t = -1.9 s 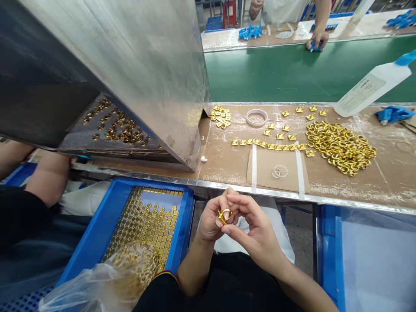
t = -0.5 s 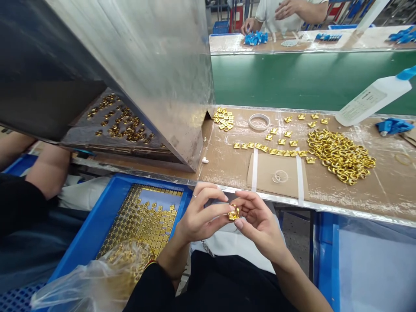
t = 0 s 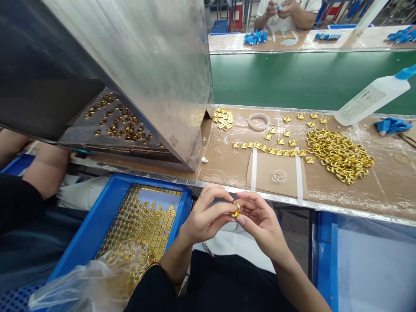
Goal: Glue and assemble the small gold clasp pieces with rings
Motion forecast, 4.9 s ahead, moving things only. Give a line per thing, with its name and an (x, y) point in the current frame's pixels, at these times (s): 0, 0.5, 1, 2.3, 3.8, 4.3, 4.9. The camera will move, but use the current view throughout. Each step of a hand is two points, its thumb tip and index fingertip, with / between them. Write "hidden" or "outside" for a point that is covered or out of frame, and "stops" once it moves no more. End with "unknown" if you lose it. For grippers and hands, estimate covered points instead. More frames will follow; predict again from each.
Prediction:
gold clasp piece with ring: (235, 211) (234, 221) (236, 212) (222, 223) (227, 220) (229, 216) (242, 194)
left hand: (236, 218)/(237, 211) (230, 216)/(234, 223) (234, 223)/(237, 204) (216, 176)/(240, 190) (226, 180)/(235, 211) (235, 174)/(240, 205) (237, 204)/(247, 189)
right hand: (237, 215)/(236, 197) (240, 216)/(234, 212) (236, 217)/(237, 214) (223, 229)/(225, 236) (226, 219)/(234, 235) (229, 212)/(231, 226) (237, 203)/(239, 207)

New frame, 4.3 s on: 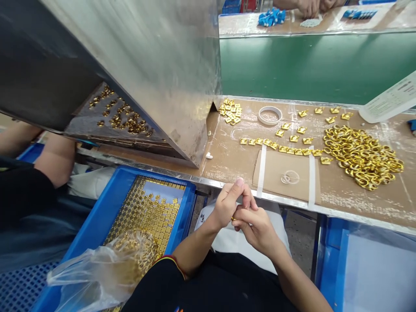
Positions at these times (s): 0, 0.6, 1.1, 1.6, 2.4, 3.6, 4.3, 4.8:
gold clasp piece with ring: (233, 220) (250, 198) (243, 197) (242, 203) (235, 200) (224, 188) (228, 194) (232, 193)
left hand: (243, 176)/(246, 209) (243, 208)/(256, 193) (247, 198)/(247, 193) (246, 203)/(241, 196) (231, 207)/(236, 200) (226, 187)/(226, 194) (229, 186)/(228, 197) (230, 190)/(233, 193)
right hand: (233, 216)/(235, 231) (244, 209)/(245, 211) (241, 210)/(246, 195) (244, 207)/(234, 189) (240, 204)/(238, 204) (222, 195)/(223, 179) (225, 198)/(227, 176) (239, 197)/(232, 196)

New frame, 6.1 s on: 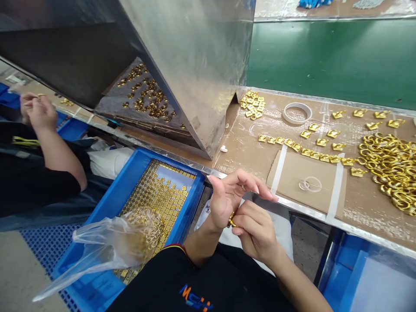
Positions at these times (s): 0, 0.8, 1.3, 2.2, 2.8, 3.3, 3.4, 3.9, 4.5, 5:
gold clasp piece with ring: (232, 222) (233, 224) (231, 218) (221, 211) (223, 212) stops
left hand: (207, 172)/(255, 193) (210, 183)/(270, 211) (210, 181)/(266, 204) (199, 167)/(242, 190) (205, 171)/(245, 189) (204, 172)/(250, 189) (204, 172)/(250, 188) (213, 172)/(251, 188) (215, 172)/(251, 190) (212, 171)/(249, 190)
right hand: (236, 229)/(232, 232) (234, 219)/(233, 236) (232, 218)/(232, 231) (224, 213)/(221, 224) (226, 214)/(223, 224) stops

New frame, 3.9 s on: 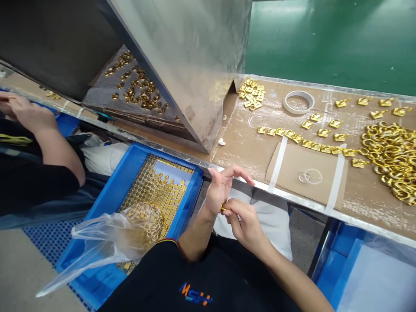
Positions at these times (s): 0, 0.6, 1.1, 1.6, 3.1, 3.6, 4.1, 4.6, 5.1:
gold clasp piece with ring: (224, 209) (225, 209) (222, 210) (222, 210) (251, 191) (252, 196) (265, 194) (265, 198) (258, 197)
left hand: (210, 166)/(250, 182) (212, 166)/(250, 184) (209, 165)/(248, 185) (209, 165)/(246, 188) (247, 184)/(252, 188) (252, 185)/(252, 187) (249, 187)/(253, 181) (256, 206)/(261, 196) (251, 199)/(259, 195)
right hand: (226, 210)/(224, 220) (227, 210)/(225, 220) (224, 210)/(223, 220) (225, 210)/(222, 221) (260, 193)/(257, 192) (253, 200)/(253, 185) (267, 200)/(257, 188) (270, 205)/(255, 192) (259, 202)/(250, 196)

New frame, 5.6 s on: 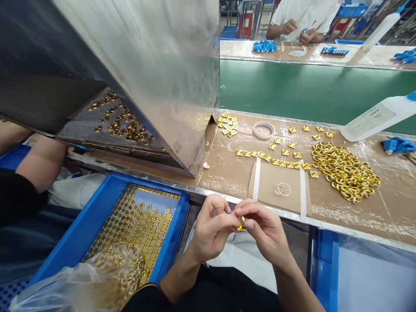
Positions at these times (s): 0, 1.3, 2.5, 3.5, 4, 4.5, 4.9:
gold clasp piece with ring: (240, 224) (223, 218) (217, 234) (215, 232) (214, 230) (210, 234) (210, 235)
left hand: (238, 223)/(241, 227) (193, 208)/(229, 191) (206, 190)/(249, 223) (211, 185)/(247, 222) (212, 185)/(246, 221) (211, 188)/(247, 222) (209, 190)/(246, 223)
right hand: (247, 220)/(236, 217) (227, 225)/(221, 231) (220, 228)/(220, 244) (217, 226)/(218, 243) (214, 226)/(215, 241) (210, 232)/(211, 246) (210, 232)/(211, 245)

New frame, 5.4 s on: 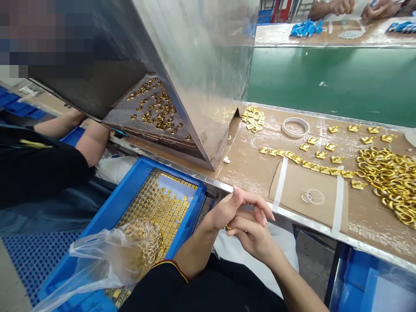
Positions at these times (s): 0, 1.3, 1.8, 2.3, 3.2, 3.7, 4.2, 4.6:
gold clasp piece with ring: (229, 227) (232, 223) (230, 223) (228, 222) (225, 228) (229, 225) (250, 205) (249, 202)
left hand: (232, 181)/(272, 223) (235, 172)/(276, 201) (230, 175)/(276, 204) (232, 175)/(272, 206) (226, 181)/(267, 217) (230, 176)/(274, 216) (246, 215)/(263, 199) (255, 215)/(257, 199)

